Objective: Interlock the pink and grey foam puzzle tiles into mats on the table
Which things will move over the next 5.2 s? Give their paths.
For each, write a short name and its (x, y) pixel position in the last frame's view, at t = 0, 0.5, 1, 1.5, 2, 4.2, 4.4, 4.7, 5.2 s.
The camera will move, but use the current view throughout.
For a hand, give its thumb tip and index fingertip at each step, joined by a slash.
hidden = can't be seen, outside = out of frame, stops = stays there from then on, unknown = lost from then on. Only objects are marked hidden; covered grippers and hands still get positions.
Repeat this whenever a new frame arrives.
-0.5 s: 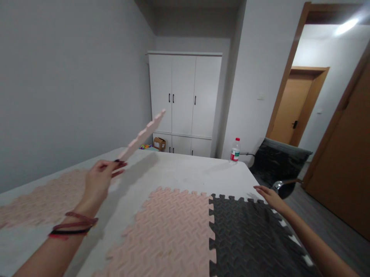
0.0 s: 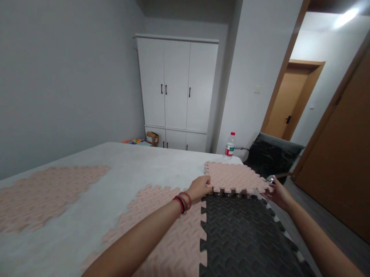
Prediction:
pink foam puzzle tile: (49, 192) (49, 192) (49, 192) (49, 192) (49, 192) (62, 175) (153, 152) (187, 176) (178, 173)
left hand: (213, 186)/(210, 184) (213, 189)/(209, 184) (212, 189)/(208, 183) (218, 196)/(225, 191) (232, 209)/(227, 194) (88, 175)/(80, 183) (135, 169)/(134, 170) (160, 185)/(157, 183) (153, 184)/(150, 181)
right hand: (269, 177)/(262, 181) (253, 188)/(258, 186) (252, 189)/(255, 187) (251, 189)/(255, 188) (251, 189)/(255, 187) (234, 190)/(240, 184) (233, 173)/(230, 174) (211, 181)/(215, 175) (196, 186)/(195, 181)

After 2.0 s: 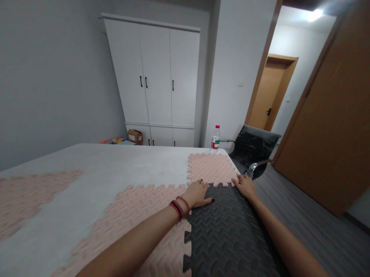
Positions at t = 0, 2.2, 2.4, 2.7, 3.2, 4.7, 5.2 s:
pink foam puzzle tile: (22, 199) outside (128, 151) (170, 173) (160, 170) (165, 168) (165, 168)
left hand: (215, 200)/(211, 186) (43, 184)/(34, 195) (107, 172)/(106, 172) (140, 186)/(137, 184) (134, 186)/(130, 182) (160, 180)/(159, 170) unknown
right hand: (234, 179)/(238, 177) (218, 182)/(224, 175) (216, 165)/(215, 166) (195, 175)/(200, 169) (180, 182)/(179, 177) (184, 163)/(185, 159) (185, 157)/(186, 154)

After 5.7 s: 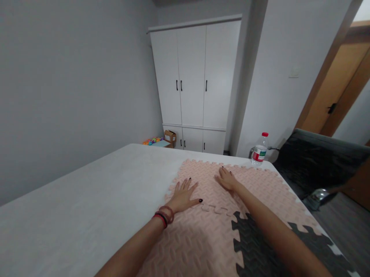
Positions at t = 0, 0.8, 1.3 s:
left hand: (201, 202)/(198, 184) (203, 210)/(197, 183) (198, 209)/(192, 192)
right hand: (217, 178)/(220, 170) (208, 204)/(208, 191) (217, 235)/(219, 212)

